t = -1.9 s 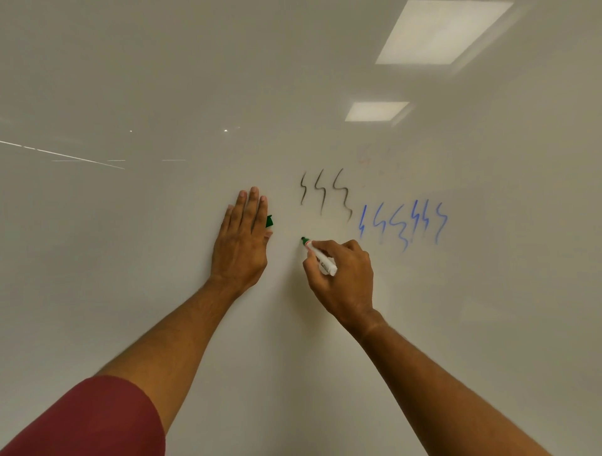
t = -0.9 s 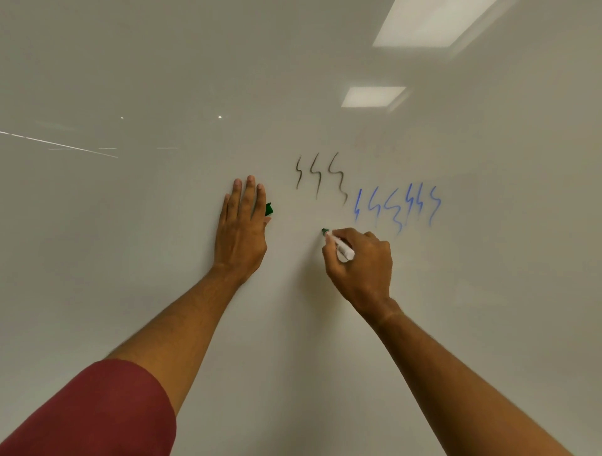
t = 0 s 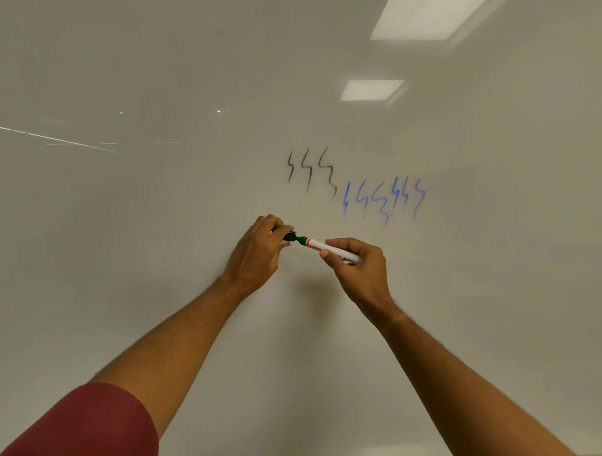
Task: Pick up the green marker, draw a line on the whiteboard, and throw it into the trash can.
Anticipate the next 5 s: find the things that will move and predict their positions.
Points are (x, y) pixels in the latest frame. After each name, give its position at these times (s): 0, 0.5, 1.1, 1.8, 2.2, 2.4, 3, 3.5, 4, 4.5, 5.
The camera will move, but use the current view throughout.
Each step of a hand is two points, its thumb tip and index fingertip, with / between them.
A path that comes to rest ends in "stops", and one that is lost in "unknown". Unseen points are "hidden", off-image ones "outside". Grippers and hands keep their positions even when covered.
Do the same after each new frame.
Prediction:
green-capped white marker with red band: (327, 249) (328, 268) (370, 317) (490, 449) outside outside outside outside outside stops
left hand: (284, 246)/(288, 229) (302, 275)/(307, 261) (352, 329)/(352, 306) outside/(480, 403) outside outside outside outside outside outside outside
right hand: (322, 250)/(325, 242) (338, 274)/(337, 263) (385, 329)/(382, 319) outside outside outside outside outside outside outside outside

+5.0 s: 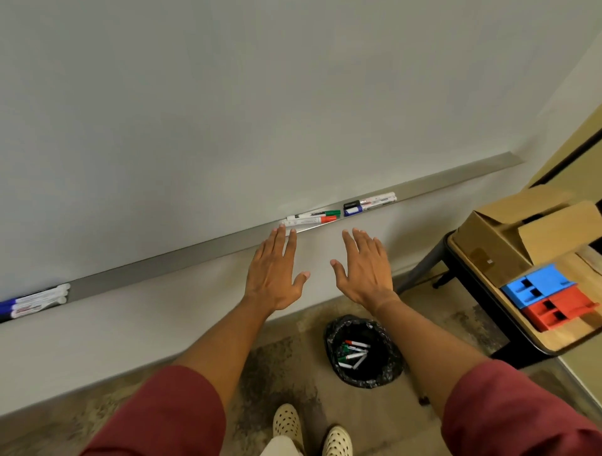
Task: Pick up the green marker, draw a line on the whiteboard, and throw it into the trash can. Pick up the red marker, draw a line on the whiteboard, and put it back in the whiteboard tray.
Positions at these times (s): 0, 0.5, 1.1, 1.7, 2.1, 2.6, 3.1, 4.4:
red marker with black label: (310, 221) (310, 221) (303, 228) (293, 209) (275, 206) (227, 226) (166, 238) (111, 196)
left hand: (309, 268)/(291, 225) (282, 249)/(264, 210) (272, 249)/(258, 213) (268, 243)/(255, 209) (256, 229)/(250, 215) (187, 244)/(188, 237) (122, 259)/(125, 242) outside
right hand: (332, 257)/(345, 228) (309, 232)/(309, 216) (309, 224)/(301, 217) (290, 211)/(287, 205) (273, 207)/(269, 207) (235, 216)/(244, 196) (142, 247)/(143, 231) (75, 202)/(71, 198)

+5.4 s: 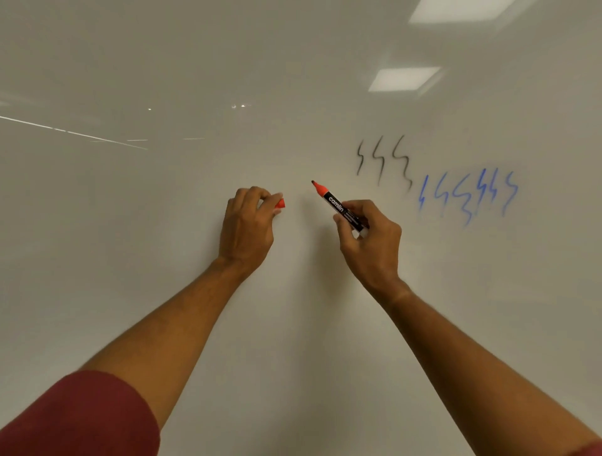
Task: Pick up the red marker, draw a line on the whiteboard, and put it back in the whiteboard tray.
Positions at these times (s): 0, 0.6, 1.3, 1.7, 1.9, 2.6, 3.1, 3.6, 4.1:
red marker with black label: (340, 207) (330, 174) (348, 191) (354, 193) (323, 184) (321, 236) (340, 256) (368, 284) (402, 326)
left hand: (273, 207)/(274, 193) (275, 196)/(275, 164) (273, 199)/(276, 164) (271, 201)/(276, 166) (268, 203)/(271, 167) (255, 211)/(263, 178) (281, 244)/(282, 226) (320, 282)/(319, 266) (368, 329)/(365, 316)
right hand: (338, 214)/(343, 204) (320, 174)/(321, 162) (335, 190)/(333, 184) (344, 183)/(339, 176) (313, 178)/(312, 167) (309, 223)/(306, 228) (338, 260)/(339, 249) (371, 289)/(372, 278) (408, 331)/(404, 316)

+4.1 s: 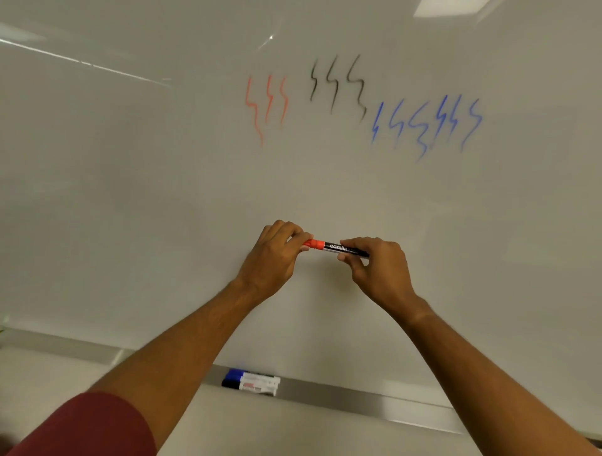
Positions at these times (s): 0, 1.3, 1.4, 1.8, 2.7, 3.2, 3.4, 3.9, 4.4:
red marker with black label: (336, 248) (327, 335) (326, 350) (314, 378) (308, 397) (307, 399) stops
left hand: (305, 247)/(305, 236) (298, 335)/(301, 326) (298, 348)/(300, 340) (287, 362)/(286, 377) (278, 346)/(282, 378) (278, 344)/(281, 376) (277, 344)/(282, 375) (271, 341)/(275, 375) (291, 353)/(281, 382)
right hand: (340, 252)/(340, 240) (345, 340)/(349, 336) (343, 352)/(348, 348) (344, 366)/(344, 388) (344, 355)/(336, 386) (343, 355)/(335, 385) (343, 356)/(335, 385) (339, 358)/(331, 386) (339, 364)/(336, 384)

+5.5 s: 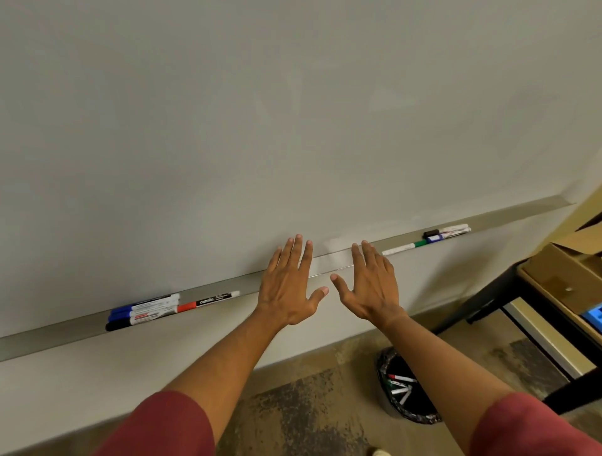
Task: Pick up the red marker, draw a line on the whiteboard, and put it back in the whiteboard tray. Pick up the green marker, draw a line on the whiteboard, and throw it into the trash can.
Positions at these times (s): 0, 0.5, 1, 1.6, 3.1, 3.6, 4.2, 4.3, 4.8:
green-capped white marker: (405, 247) (405, 247) (405, 247) (403, 249) (313, 266) (237, 272) (222, 261) (227, 258) (232, 261)
left hand: (330, 284)/(311, 238) (400, 270)/(376, 231) (398, 263)/(371, 230) (386, 267)/(361, 235) (294, 276)/(292, 269) (205, 285)/(215, 277) (195, 272)/(201, 273) (198, 269)/(204, 269) (217, 271)/(216, 271)
right hand: (337, 272)/(357, 243) (405, 260)/(411, 235) (396, 259)/(398, 238) (397, 253)/(387, 244) (325, 267)/(318, 260) (249, 269)/(239, 273) (237, 259)/(228, 258) stops

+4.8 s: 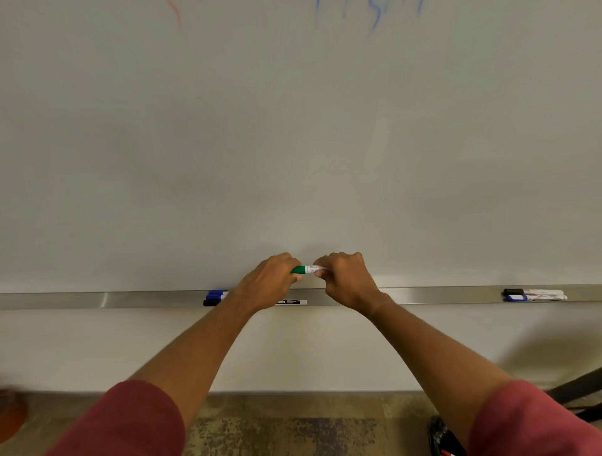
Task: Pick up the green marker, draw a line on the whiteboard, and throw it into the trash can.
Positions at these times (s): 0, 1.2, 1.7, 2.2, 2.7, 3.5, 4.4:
green-capped white marker: (312, 269) (325, 274) (332, 252) (324, 161) (285, 88) (250, 22) (259, 7)
left hand: (299, 273)/(298, 274) (322, 280)/(318, 275) (294, 265)/(309, 237) (266, 197)/(265, 189) (201, 109)/(199, 97) (179, 58)/(165, 29) (178, 58)/(152, 19)
right hand: (321, 268)/(312, 264) (337, 278)/(322, 272) (336, 254)/(331, 246) (328, 170)/(326, 157) (278, 88)/(283, 76) (235, 17)/outside (244, 13)/outside

